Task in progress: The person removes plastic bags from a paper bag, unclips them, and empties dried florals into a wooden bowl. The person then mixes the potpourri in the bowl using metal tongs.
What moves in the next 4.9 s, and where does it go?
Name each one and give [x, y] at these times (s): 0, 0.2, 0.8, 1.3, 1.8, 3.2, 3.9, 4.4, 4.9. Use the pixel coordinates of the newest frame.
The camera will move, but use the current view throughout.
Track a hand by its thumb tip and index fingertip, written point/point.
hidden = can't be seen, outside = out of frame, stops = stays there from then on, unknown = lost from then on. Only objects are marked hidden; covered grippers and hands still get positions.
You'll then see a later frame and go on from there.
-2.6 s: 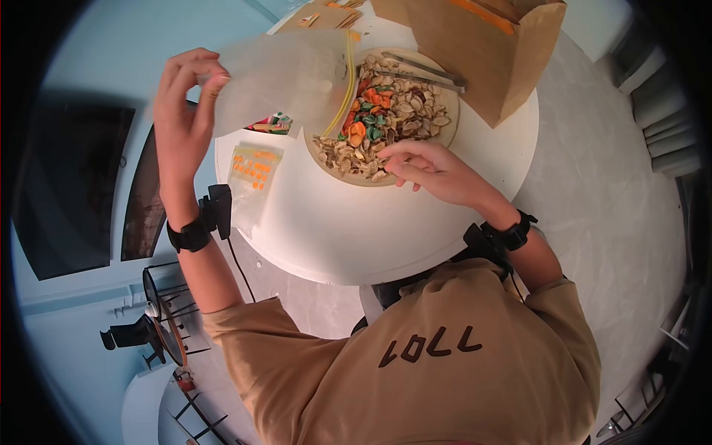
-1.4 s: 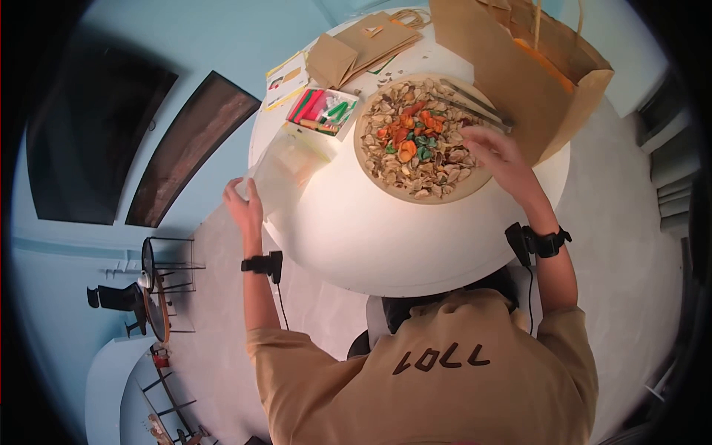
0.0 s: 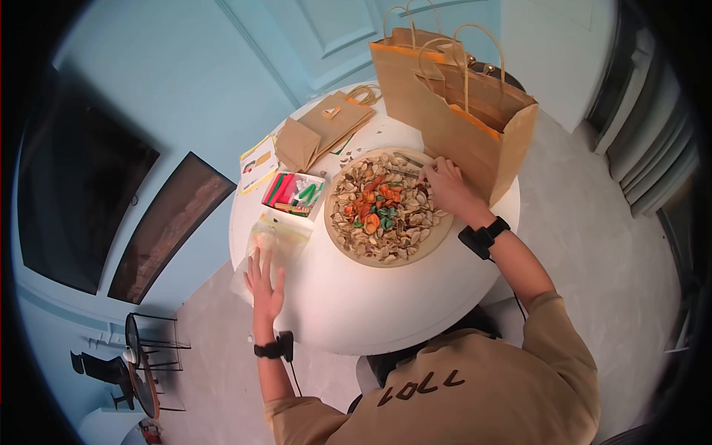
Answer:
metal tongs: [414, 169] [415, 168] [422, 175] [432, 176] stops
brown paper bag with partly orange rim: [476, 139] [476, 139] [476, 139] [478, 146] [483, 147] [484, 138] [549, 152] [461, 222] [429, 249]
left hand: [283, 271]/[269, 249] [304, 298]/[295, 279] [336, 315]/[327, 297] stops
right hand: [435, 191]/[424, 180] [437, 187]/[427, 178] [438, 193]/[427, 175] [497, 151]/[503, 131] [493, 198]/[502, 197] [494, 172]/[523, 155] [594, 191]/[598, 169] [540, 236]/[525, 203] [487, 290]/[481, 223]

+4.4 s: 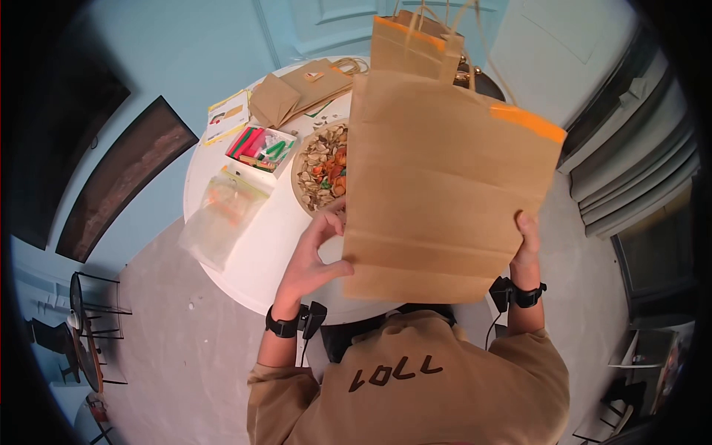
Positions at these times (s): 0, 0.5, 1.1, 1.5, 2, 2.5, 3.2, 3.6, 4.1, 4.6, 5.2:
brown paper bag with partly orange rim: [443, 189] [407, 211] [396, 205] [402, 231] [385, 199] [352, 197] [289, 74] [298, 85] stops
brown paper bag with orange rim: [412, 50] [412, 50] [412, 50] [412, 50] [412, 50] [412, 50] [412, 50] [412, 50] [407, 62] [462, 106] [479, 147]
left hand: [353, 269]/[344, 232] [352, 260]/[346, 234] [343, 254]/[333, 232] [341, 260]/[334, 220] [303, 269]/[305, 232] [283, 236]/[282, 226] [228, 258]/[229, 249] [224, 258]/[227, 250] [234, 260]/[236, 253] [251, 254]/[255, 248] [308, 248]/[312, 244]
right hand: [517, 214]/[502, 186] [465, 257]/[460, 195] [460, 228]/[476, 215] [470, 220]/[458, 197] [437, 176]/[423, 172] [387, 189]/[376, 170] [307, 54]/[306, 60] [362, 42]/[367, 28] [439, 50]/[441, 41] [498, 81]/[501, 73] [489, 187]/[478, 166]

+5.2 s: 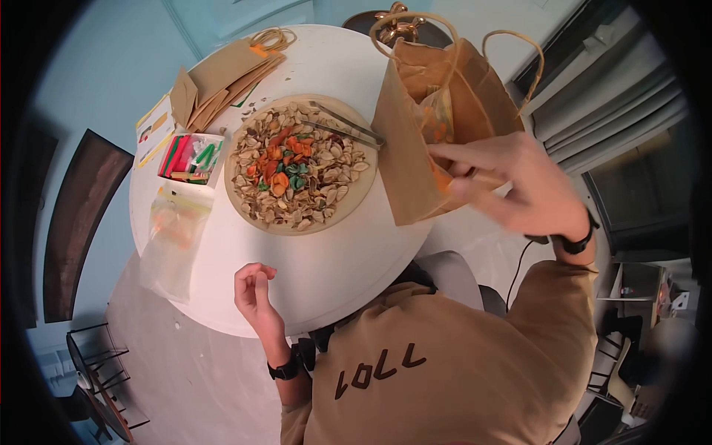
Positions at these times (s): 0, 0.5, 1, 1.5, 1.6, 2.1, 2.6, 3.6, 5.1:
brown paper bag with orange rim: [439, 133] [439, 135] [440, 134] [442, 141] [443, 142] [432, 133] [417, 93] [411, 91] [411, 91]
orange-dotted zip bags of dried florals: [437, 115] hidden hidden hidden hidden hidden [430, 35] outside [260, 294]
pink sealing clip: hidden hidden hidden hidden hidden hidden hidden [533, 17] [235, 303]
green sealing clip: hidden hidden hidden hidden hidden hidden hidden outside [251, 341]
left hand: [258, 271]/[261, 265] [265, 270]/[270, 266] [265, 274]/[269, 268] [264, 275]/[267, 270] [264, 276]/[267, 271] [265, 277]/[268, 271] [266, 275]/[270, 270] [268, 276]/[272, 271] [247, 314]/[209, 293]
right hand: [457, 185]/[439, 156] [457, 122]/[428, 83] [434, 136]/[413, 116] [429, 123]/[419, 111] [428, 125]/[416, 112] [445, 115]/[426, 98] [451, 20]/[440, 14] unknown

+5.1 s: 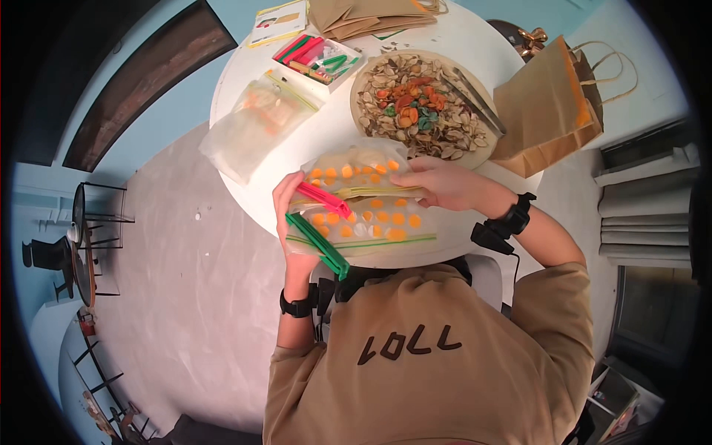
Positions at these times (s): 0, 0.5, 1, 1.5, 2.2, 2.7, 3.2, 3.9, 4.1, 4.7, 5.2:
brown paper bag with orange rim: [547, 109] [547, 109] [546, 98] [537, 70] [531, 73] stops
orange-dotted zip bags of dried florals: [358, 200] [371, 189] [363, 185] [369, 177] [375, 182] [373, 182] [368, 183] [346, 190] [337, 191] [337, 185] [337, 185]
pink sealing clip: [323, 198] [329, 194] [326, 213] [343, 203] [360, 205] [361, 208] [367, 209] [341, 222] [344, 219] [354, 219] [354, 213]
green sealing clip: [318, 245] [322, 232] [319, 236] [341, 235] [359, 235] [366, 236] [368, 240] [350, 247] [355, 248] [364, 236] [363, 236]
left hand: [332, 214]/[301, 175] [331, 205]/[311, 184] [323, 210]/[296, 199] [334, 213]/[319, 194] [353, 221]/[337, 194] [363, 223]/[333, 177] [375, 236]/[347, 187] [325, 230]/[325, 208] [344, 236]/[329, 210] [367, 238]/[344, 212] [363, 234]/[345, 204]
right hand: [391, 174]/[393, 185] [514, 153]/[510, 130] [551, 136]/[558, 146] [545, 103]/[550, 108] [401, 209]/[387, 191] [394, 213]/[381, 195] [393, 214]/[383, 199] [367, 225]/[356, 211] [364, 219]/[353, 205] [374, 213]/[360, 207] [377, 212]/[365, 194]

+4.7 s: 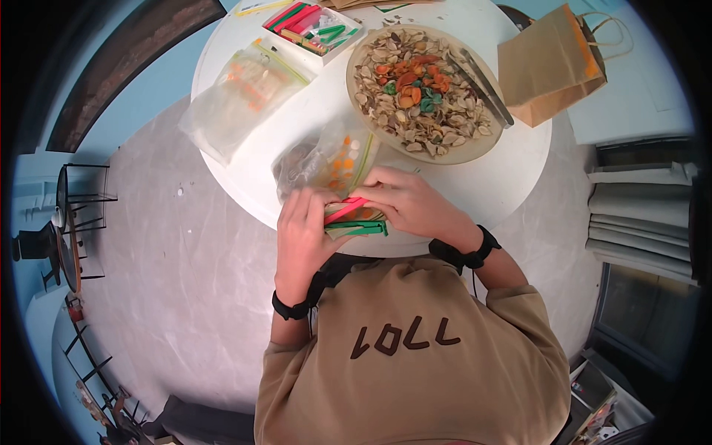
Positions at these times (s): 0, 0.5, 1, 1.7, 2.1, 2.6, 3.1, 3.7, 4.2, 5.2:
orange-dotted zip bags of dried florals: [328, 169] [329, 170] [341, 174] [338, 172] [340, 171] [342, 171] [346, 175] [344, 179] [341, 176] [338, 176]
pink sealing clip: [346, 208] [347, 202] [347, 196] [356, 199] [360, 201] [344, 197] [355, 212] [378, 222] stops
green sealing clip: [356, 227] [356, 227] [356, 223] [359, 222] [359, 224] [360, 226] [376, 235] [402, 244] [405, 242] [385, 264]
left hand: [359, 228]/[336, 200] [355, 223]/[337, 192] [357, 217]/[339, 188] [357, 227]/[346, 198] [356, 231]/[350, 200] [343, 226]/[340, 194] [351, 233]/[352, 206] [374, 251]/[385, 228] [383, 255]/[392, 229] [378, 253]/[379, 240]
right hand: [368, 201]/[353, 195] [372, 202]/[360, 181] [385, 235]/[377, 215] [389, 230]/[379, 208] [391, 233]/[386, 212] [402, 237]/[397, 217] [412, 247]/[408, 222] [432, 249]/[413, 228] [441, 240]/[409, 226] [442, 242]/[392, 173]

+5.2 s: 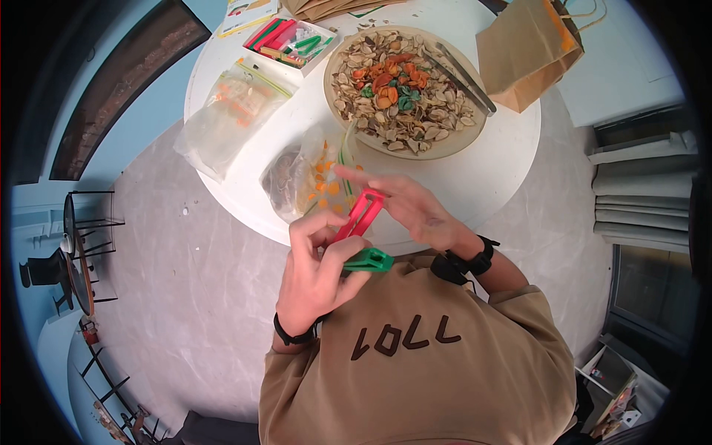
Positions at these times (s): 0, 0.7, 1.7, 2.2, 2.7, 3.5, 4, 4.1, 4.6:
orange-dotted zip bags of dried florals: [311, 180] [314, 180] [317, 177] [322, 178] [322, 179] [331, 181] [331, 185] stops
pink sealing clip: [358, 218] [382, 212] [366, 217] [365, 214] [370, 218] [490, 174] [487, 155] stops
green sealing clip: [367, 261] [384, 235] [395, 204] [395, 211] [395, 212] [505, 164] [498, 143] [497, 142] [494, 136]
left hand: [362, 252]/[357, 238] [393, 241]/[377, 206] [363, 226]/[363, 200] [356, 218]/[361, 204] [370, 224]/[369, 204] [371, 272]/[378, 230] [328, 236]/[341, 206] [330, 235]/[341, 203] [329, 236]/[337, 208]
right hand: [416, 235]/[362, 172] [382, 252]/[365, 206] [391, 210]/[381, 192] [395, 208]/[387, 204] [385, 218]/[378, 195] [499, 152]/[493, 159] [487, 137]/[499, 147] [487, 134]/[498, 136] [494, 131]/[505, 123]

